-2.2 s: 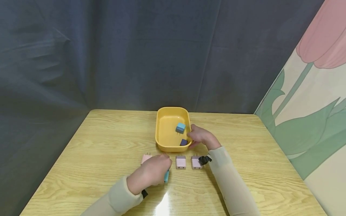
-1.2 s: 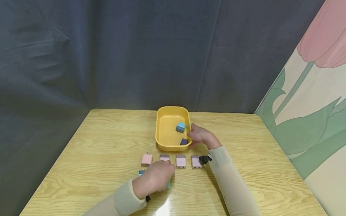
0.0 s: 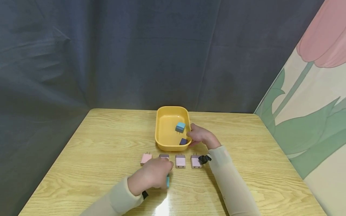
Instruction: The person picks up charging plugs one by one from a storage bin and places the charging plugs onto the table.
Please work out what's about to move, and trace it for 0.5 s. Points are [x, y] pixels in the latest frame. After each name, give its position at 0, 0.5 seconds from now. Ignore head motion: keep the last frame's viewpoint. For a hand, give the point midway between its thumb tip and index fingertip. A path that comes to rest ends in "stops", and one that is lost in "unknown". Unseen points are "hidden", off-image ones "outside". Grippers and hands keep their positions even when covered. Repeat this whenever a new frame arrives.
left hand: [171, 179] [158, 124]

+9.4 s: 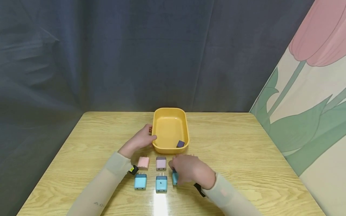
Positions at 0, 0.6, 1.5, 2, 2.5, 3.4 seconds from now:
right hand: [182, 180] [181, 183] [180, 183] [179, 179] [176, 162] [182, 141]

